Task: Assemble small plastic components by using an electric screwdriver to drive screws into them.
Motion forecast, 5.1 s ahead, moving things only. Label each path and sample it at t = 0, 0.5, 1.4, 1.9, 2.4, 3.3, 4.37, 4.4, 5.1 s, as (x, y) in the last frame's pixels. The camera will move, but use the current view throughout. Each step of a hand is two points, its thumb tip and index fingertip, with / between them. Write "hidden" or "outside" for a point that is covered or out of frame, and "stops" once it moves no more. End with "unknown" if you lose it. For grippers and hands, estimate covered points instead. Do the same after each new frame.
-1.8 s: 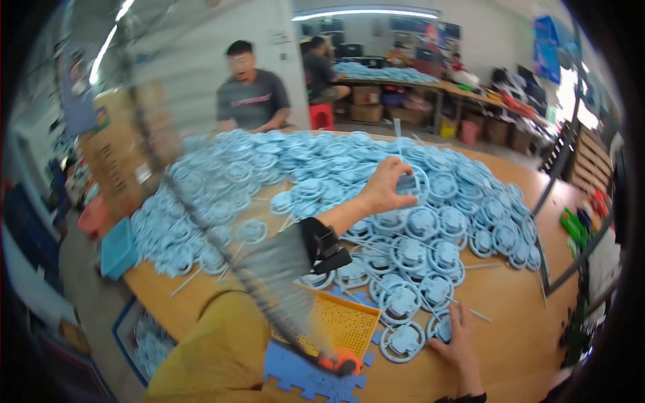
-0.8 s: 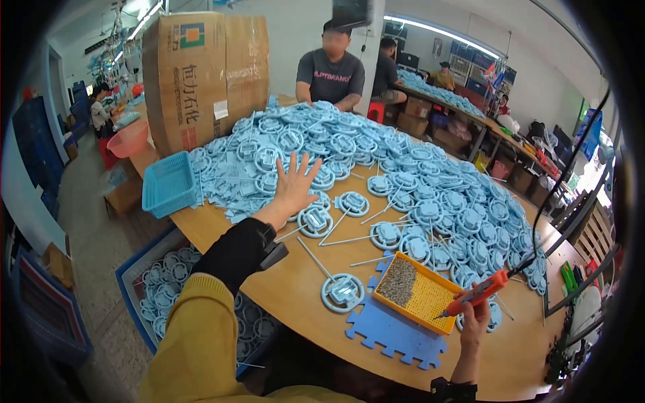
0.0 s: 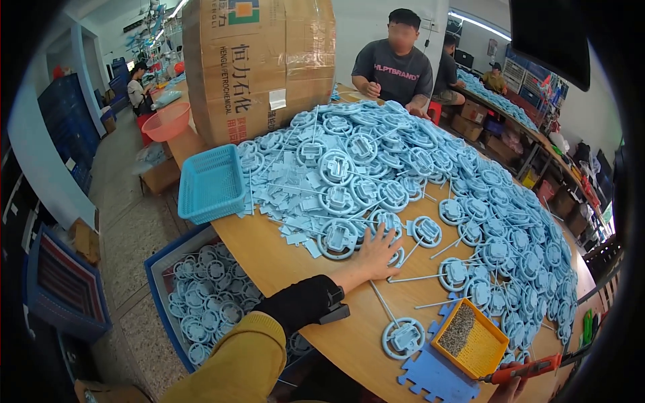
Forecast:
orange electric screwdriver: (524, 370) (516, 374) (521, 380) (512, 379) hidden hidden (510, 397) stops
light blue plastic ring with stick: (385, 255) (385, 256) (398, 233) (390, 281) (399, 283) stops
right hand: (516, 380)/(522, 364) (507, 382)/(510, 366) (514, 390)/(521, 367) (525, 388)/(523, 362) (513, 276)/(526, 255) (527, 329)/(539, 308) (533, 316)/(539, 302) (532, 314)/(538, 300) (494, 253)/(497, 232)

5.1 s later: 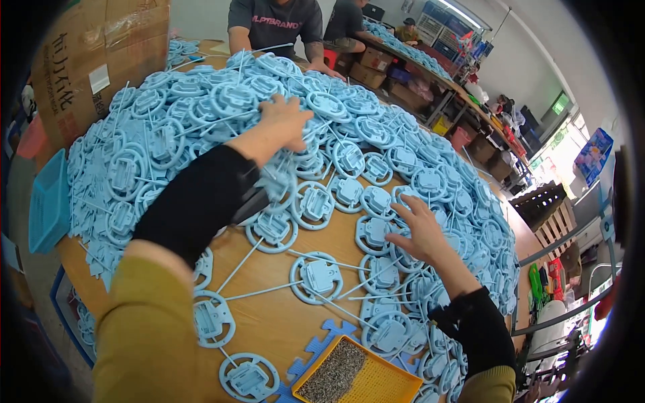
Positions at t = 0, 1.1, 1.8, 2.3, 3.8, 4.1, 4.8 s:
orange electric screwdriver: outside outside outside outside (454, 394) outside outside
left hand: (300, 147)/(307, 118) (354, 249)/(363, 229) (89, 165)/(83, 147) (87, 198)/(84, 193) (114, 160)/(95, 147) (159, 164)/(135, 126) (379, 398)/(387, 390)
right hand: (393, 235)/(396, 205) (410, 213)/(415, 197) (387, 209)/(392, 187) (313, 211)/(332, 185) outside/(492, 346) outside/(465, 384) outside/(501, 381)

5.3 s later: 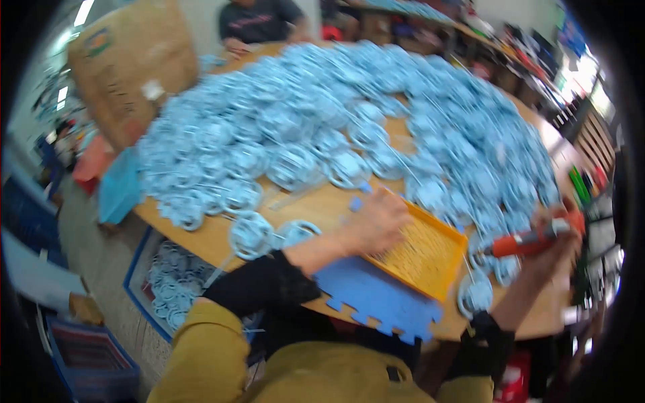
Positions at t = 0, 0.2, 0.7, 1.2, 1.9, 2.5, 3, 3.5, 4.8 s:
orange electric screwdriver: (534, 237) (528, 242) (529, 245) (507, 225) (507, 225) (507, 225) (487, 210) (551, 282) (524, 280)
yellow tray of screws: (414, 245) (414, 245) (414, 245) (395, 241) (424, 240) (424, 240) (397, 237) (404, 219) (409, 228)
left hand: (402, 242)/(408, 226) (422, 288)/(441, 262) (393, 273)/(404, 237) (365, 196)/(356, 188) (462, 198)/(461, 160) (301, 224)/(302, 195) (355, 205)/(352, 202) (343, 194)/(349, 188) (362, 197)/(362, 190)
right hand: (570, 234)/(562, 197) (541, 235)/(547, 203) (519, 245)/(543, 214) (475, 239)/(495, 209) (505, 237)/(514, 212) (469, 302)/(494, 232) (458, 234)/(465, 213) (534, 288)/(547, 266) (510, 291)/(510, 256)

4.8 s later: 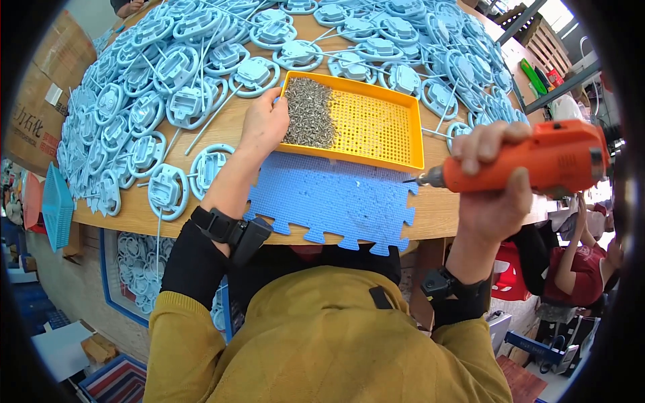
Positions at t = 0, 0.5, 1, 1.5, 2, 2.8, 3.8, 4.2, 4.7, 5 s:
orange electric screwdriver: (524, 161) (487, 165) (514, 183) (520, 203) (511, 167) (520, 161) (495, 181) (488, 179) (468, 204) (465, 163)
yellow tray of screws: (350, 121) (348, 120) (354, 123) (353, 125) (349, 117) (344, 135) stops
left hand: (282, 98)/(283, 91) (281, 100)/(282, 93) (286, 103)/(286, 96) (285, 100)/(285, 94) (281, 119)/(277, 113) (374, 177)/(380, 142) (356, 221)/(352, 214) (348, 220)/(345, 214) (345, 242)/(349, 240) (219, 192)/(195, 175)
right hand: (515, 176)/(499, 125) (485, 191)/(463, 141) (532, 222)/(506, 156) (531, 237)/(514, 178) (528, 190)/(502, 135) (554, 199)/(527, 126) (521, 216)/(489, 144) (513, 213)/(478, 144) (489, 265)/(436, 139) (473, 229)/(420, 127)

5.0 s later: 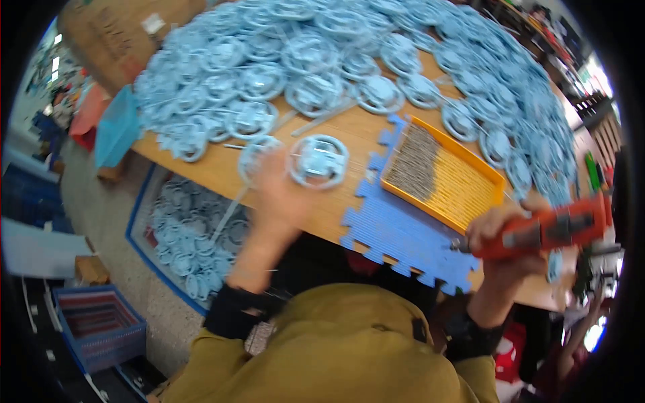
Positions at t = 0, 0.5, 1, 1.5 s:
orange electric screwdriver: (539, 230) (561, 189) (561, 192) (556, 220)
light blue plastic ring with stick: (260, 161) (309, 121) (315, 129) (322, 140)
light blue plastic ring with stick: (380, 94) (380, 94) (412, 91) (363, 218)
left hand: (320, 186)/(303, 161) (318, 130)/(308, 95) (420, 94)/(407, 71) (377, 231)/(358, 189)
right hand: (539, 274)/(520, 195) (552, 199)/(544, 168) (547, 189)/(541, 172) (577, 250)/(555, 204)

